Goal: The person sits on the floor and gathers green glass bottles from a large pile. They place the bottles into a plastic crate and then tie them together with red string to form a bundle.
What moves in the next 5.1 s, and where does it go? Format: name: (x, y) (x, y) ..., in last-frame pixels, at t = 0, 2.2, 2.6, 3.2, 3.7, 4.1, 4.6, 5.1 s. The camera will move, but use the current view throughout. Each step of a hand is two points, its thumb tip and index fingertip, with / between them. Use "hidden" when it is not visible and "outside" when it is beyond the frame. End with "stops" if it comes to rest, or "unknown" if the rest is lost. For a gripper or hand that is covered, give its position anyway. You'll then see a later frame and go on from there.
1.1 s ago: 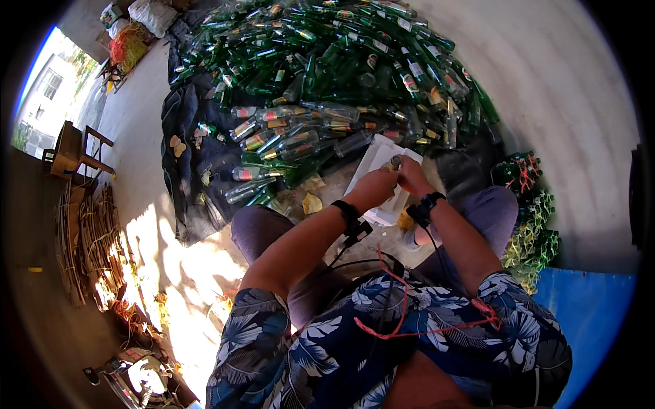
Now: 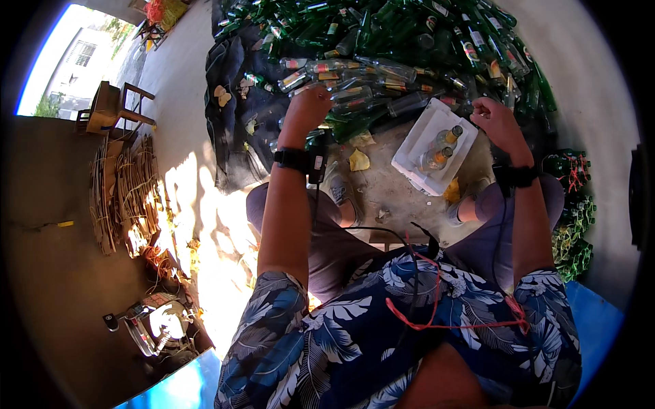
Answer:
clear glass bottle: hidden (316, 150) (390, 95) (451, 111) (449, 123) stops
left hand: (330, 102)/(329, 99) (322, 144)/(318, 140) (391, 86)/(389, 75) (462, 97)/(461, 87) (463, 116)/(463, 106) (464, 123)/(465, 113) (463, 122)/(465, 111) (451, 121)/(457, 111)
right hand: (474, 119)/(475, 108) (482, 120)/(486, 115) (497, 93)/(497, 89) (499, 67)/(502, 65) (501, 75)/(504, 75) (500, 80)/(502, 82) (497, 83)/(500, 83) (500, 81)/(502, 77)

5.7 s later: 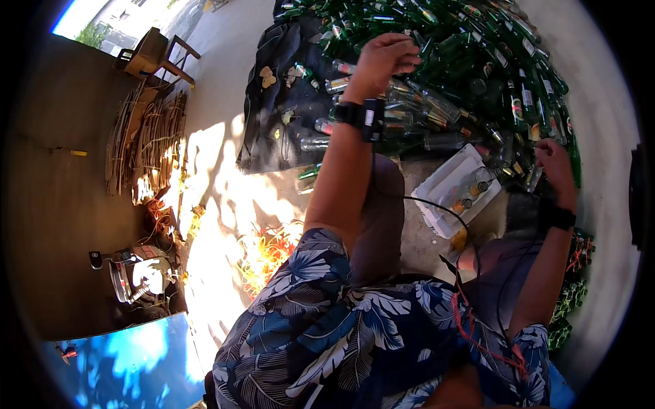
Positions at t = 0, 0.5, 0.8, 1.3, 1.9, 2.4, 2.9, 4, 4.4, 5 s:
clear glass bottle: hidden (316, 184) (316, 184) (315, 181) (317, 189) (267, 191) (415, 88) (532, 154) (530, 140) (513, 160)
left hand: (409, 46)/(412, 44) (306, 178)/(300, 179) (329, 200)/(328, 197) (324, 181)/(320, 181) (313, 190)/(314, 191) (289, 152)/(290, 148) (410, 70)/(417, 66) (486, 131)/(505, 100) (460, 135)/(470, 119) (452, 138)/(461, 127)
right hand: (538, 151)/(539, 147) (530, 146)/(531, 142) (537, 152)/(537, 149) (541, 164)/(539, 161) (531, 154)/(528, 152) (537, 154)/(533, 146) (512, 136)/(509, 131) (486, 117)/(496, 114) (517, 117)/(528, 123) (508, 145)/(516, 146)

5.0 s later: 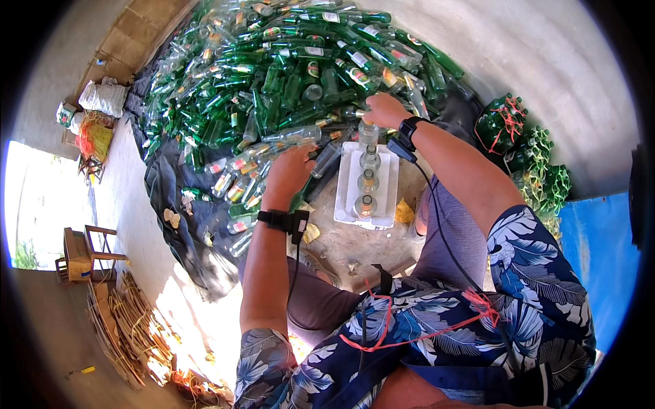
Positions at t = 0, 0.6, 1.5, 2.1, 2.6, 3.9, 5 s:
left hand: (312, 164)/(312, 148) (312, 157)/(308, 146) (308, 153)/(306, 145) (305, 164)/(301, 153) (274, 164)/(271, 154) (255, 210)/(255, 205) (262, 199)/(259, 191)
right hand: (366, 117)/(373, 110) (370, 126)/(377, 120) (371, 133)/(375, 127) (375, 137)/(383, 134) (387, 125)/(383, 121) (399, 68)/(401, 69) (416, 69)/(419, 67)

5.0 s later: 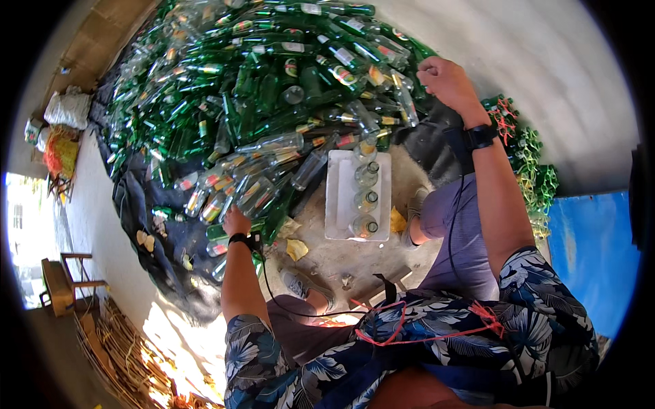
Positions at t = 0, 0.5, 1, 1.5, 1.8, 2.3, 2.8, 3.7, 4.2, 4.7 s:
clear glass bottle: (252, 196) (253, 199) (227, 133) (295, 120) (305, 126) (312, 202) (329, 213) (343, 218) (346, 216) (343, 211)
left hand: (240, 217)/(235, 208) (241, 221)/(236, 214) (228, 187)/(222, 187) (301, 186)/(291, 185) (310, 182)/(296, 184) (303, 223)/(290, 219) (312, 218)/(310, 219) (333, 210)/(331, 210) (346, 208)/(336, 205) (332, 209)/(331, 205)
right hand: (421, 74)/(423, 71) (404, 80)/(406, 78) (366, 94)/(368, 92) (348, 114)/(341, 96) (352, 109)/(345, 88) (351, 109)/(348, 98) (347, 123)/(344, 111) (350, 131)/(348, 120) (352, 131)/(349, 119) (356, 132)/(353, 122)

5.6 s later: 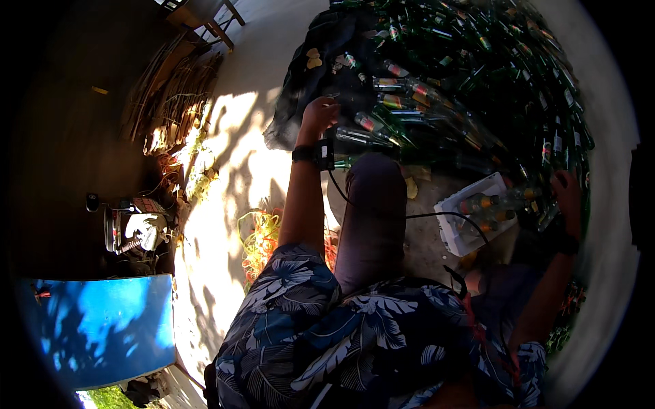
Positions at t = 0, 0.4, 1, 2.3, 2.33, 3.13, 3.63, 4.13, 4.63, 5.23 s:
clear glass bottle: hidden hidden hidden (435, 125) (434, 124) (472, 110) (508, 171) (505, 186) (501, 193) (500, 192)
left hand: (340, 107)/(341, 110) (339, 201)/(336, 205) (357, 153)/(355, 155) (429, 116)/(426, 117) (427, 114)/(424, 114) (475, 97)/(467, 83) (513, 163)/(510, 150) (509, 186)/(509, 173) (503, 195)/(502, 184) (500, 195)/(502, 181)
right hand: (555, 179)/(556, 175) (553, 175)/(553, 173) (555, 179)/(556, 175) (556, 182)/(558, 179) (556, 183)/(558, 180) (570, 179)/(570, 177) (566, 179)/(569, 176) (563, 176)/(565, 173) (568, 178)/(570, 176) (570, 180)/(570, 178)

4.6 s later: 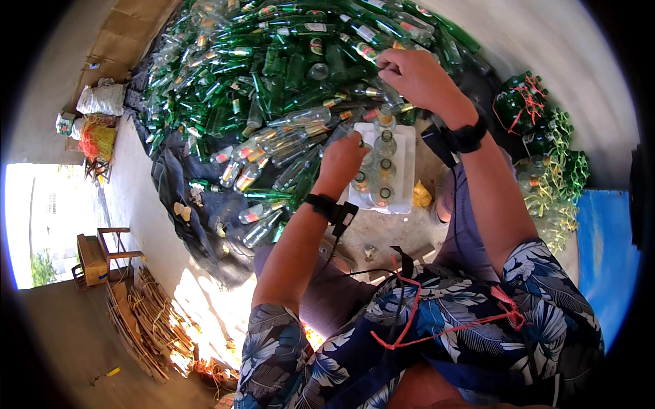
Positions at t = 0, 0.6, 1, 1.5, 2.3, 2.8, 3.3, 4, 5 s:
clear glass bottle: (337, 143) (337, 143) (337, 143) (337, 143) (337, 143) (337, 143) (343, 136) (346, 131) (318, 136)
left hand: (369, 152)/(357, 146) (365, 158)/(355, 145) (352, 164)/(348, 145) (319, 151)/(316, 143) (326, 172)/(323, 168) (333, 171)/(332, 173) (340, 152)/(335, 142) (347, 155)/(334, 142) (318, 151)/(301, 129)
right hand: (384, 74)/(385, 66) (386, 73)/(387, 68) (391, 74)/(392, 70) (391, 71)/(394, 68) (396, 76)/(396, 69) (405, 80)/(404, 71) (415, 82)/(413, 74) (416, 90)/(413, 80) (338, 107)/(341, 98)

